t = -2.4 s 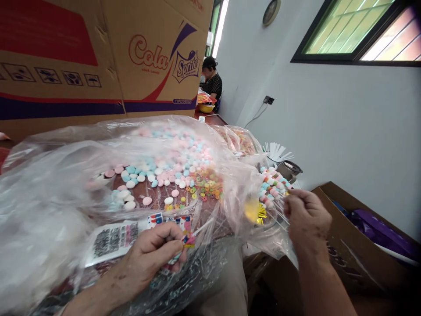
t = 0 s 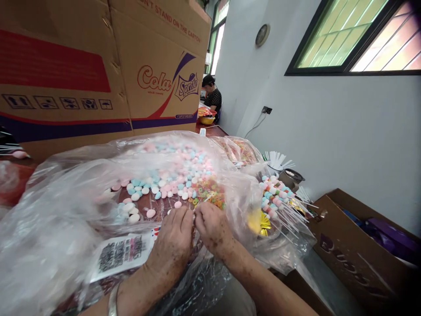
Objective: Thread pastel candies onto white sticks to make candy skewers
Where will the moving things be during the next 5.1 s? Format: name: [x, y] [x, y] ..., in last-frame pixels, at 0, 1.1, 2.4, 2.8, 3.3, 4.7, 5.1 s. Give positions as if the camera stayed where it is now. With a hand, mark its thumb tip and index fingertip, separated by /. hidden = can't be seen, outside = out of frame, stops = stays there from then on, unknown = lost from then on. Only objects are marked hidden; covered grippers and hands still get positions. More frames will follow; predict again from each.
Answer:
printed clear candy wrapper: [134, 250] [134, 250] [134, 250] [134, 250] [166, 242] hidden [178, 246]
left hand: [188, 228]/[195, 224] [163, 208]/[158, 204] unknown
right hand: [199, 212]/[196, 219] [173, 229]/[165, 237] unknown

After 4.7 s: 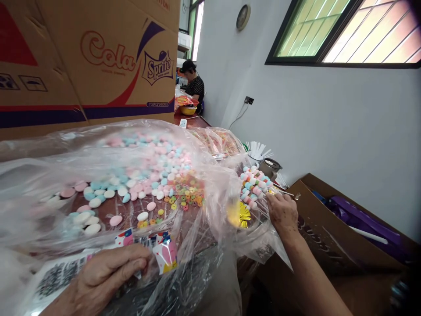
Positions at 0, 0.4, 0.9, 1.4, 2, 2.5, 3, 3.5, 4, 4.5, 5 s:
printed clear candy wrapper: hidden [145, 257] [136, 264] [140, 275] [139, 280] [130, 275] [132, 268] [121, 276] [128, 274] [137, 264] [134, 261]
pink, blue and white candy skewer: [262, 189] [260, 188] [190, 236] [171, 256] [159, 265] [148, 266] [143, 264] [135, 272] [133, 272] [134, 267] [128, 267]
right hand: [268, 198]/[267, 201] [277, 206]/[271, 204] [225, 229]/[212, 231] [208, 238]/[198, 240] [196, 238]/[210, 252] [181, 248]/[190, 261] [178, 248]/[183, 264] [171, 251]/[179, 264] [152, 255]/[160, 264] [151, 253]/[157, 257] [153, 231]/[155, 230]

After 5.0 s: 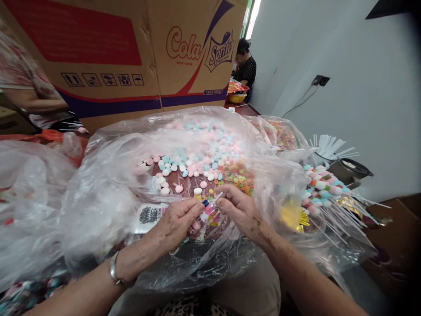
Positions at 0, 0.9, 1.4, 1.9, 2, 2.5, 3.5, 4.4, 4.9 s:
printed clear candy wrapper: [200, 221] [186, 246] [185, 252] [227, 236] [221, 230] [214, 229] [216, 243] [190, 246] [199, 237]
pink, blue and white candy skewer: [197, 224] [188, 245] [185, 252] [227, 236] [221, 230] [214, 229] [216, 243] [190, 246] [199, 237]
left hand: [206, 205]/[199, 222] [211, 228]/[211, 243] [216, 234]/[202, 246] [221, 240]/[223, 248] [218, 232]/[217, 243] [215, 229]/[208, 245] [234, 223]/[226, 231] [215, 245]/[215, 245] [218, 212]/[222, 207]
right hand: [216, 202]/[215, 203] [214, 220]/[207, 224] [216, 239]/[206, 226] [264, 224]/[258, 230] [298, 206]/[287, 208] [302, 211]/[296, 215] [233, 220]/[231, 231] [214, 236]/[209, 239] unknown

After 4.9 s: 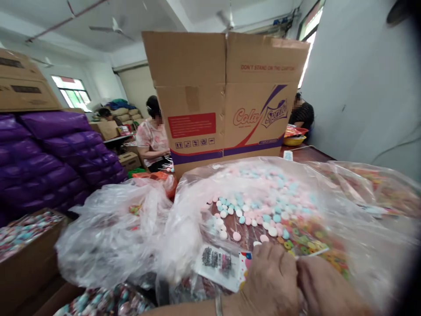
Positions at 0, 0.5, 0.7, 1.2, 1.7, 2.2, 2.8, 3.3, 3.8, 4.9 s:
printed clear candy wrapper: [273, 311] [284, 302] [270, 265] [176, 279] hidden hidden hidden hidden hidden hidden
pink, blue and white candy skewer: [273, 311] [284, 302] [270, 265] [176, 279] hidden hidden hidden hidden hidden hidden
printed clear candy wrapper: [232, 267] [232, 267] [232, 267] [232, 267] [232, 267] [247, 278] [246, 274] [281, 292] [305, 292] [289, 290]
left hand: [293, 284]/[297, 279] [246, 210]/[269, 240] [267, 239]/[272, 261] [175, 299]/[184, 284] [154, 301]/[159, 302] [236, 258]/[239, 255] [236, 250]/[238, 252] [274, 273]/[265, 285] [298, 287]/[284, 301] [282, 281]/[280, 299]

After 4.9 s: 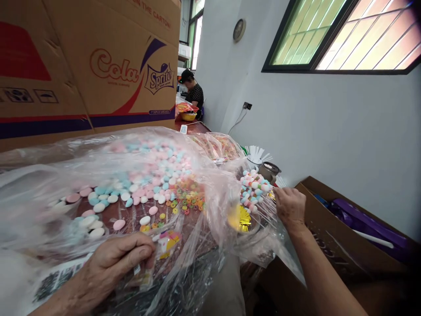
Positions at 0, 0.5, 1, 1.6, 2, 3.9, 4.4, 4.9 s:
printed clear candy wrapper: [158, 249] [154, 256] [146, 265] [145, 273] [138, 287] [128, 288] [131, 287] [122, 284]
candy skewer with green and red rings: [264, 188] [197, 221] [190, 238] [177, 254] [161, 273] [144, 275] [144, 281] [144, 279]
left hand: [152, 246]/[151, 262] [144, 251]/[145, 273] [146, 260]/[138, 279] [144, 270]/[142, 282] [155, 299]/[154, 296] [142, 310]/[147, 275] [141, 302]/[146, 274] unknown
right hand: [277, 191]/[275, 194] [232, 218]/[222, 217] [226, 228]/[215, 229] [210, 238]/[202, 240] [196, 248]/[192, 255] [180, 252]/[179, 262] [180, 269]/[178, 283] [178, 271]/[184, 290]

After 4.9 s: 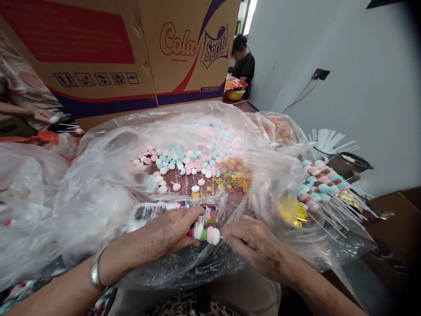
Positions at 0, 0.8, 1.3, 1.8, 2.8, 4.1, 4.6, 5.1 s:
printed clear candy wrapper: [182, 229] [174, 221] [179, 226] [184, 230] [182, 244] [175, 254] [198, 219] [180, 251]
candy skewer with green and red rings: [199, 232] [190, 222] [190, 224] [188, 230] [182, 244] [177, 251] [198, 219] [182, 248]
right hand: [226, 236]/[231, 253] [220, 224]/[219, 237] [222, 221]/[216, 228] [215, 228]/[216, 243] [204, 218]/[207, 221] [209, 210]/[213, 221] [198, 219]/[203, 220] [198, 225]/[196, 214]

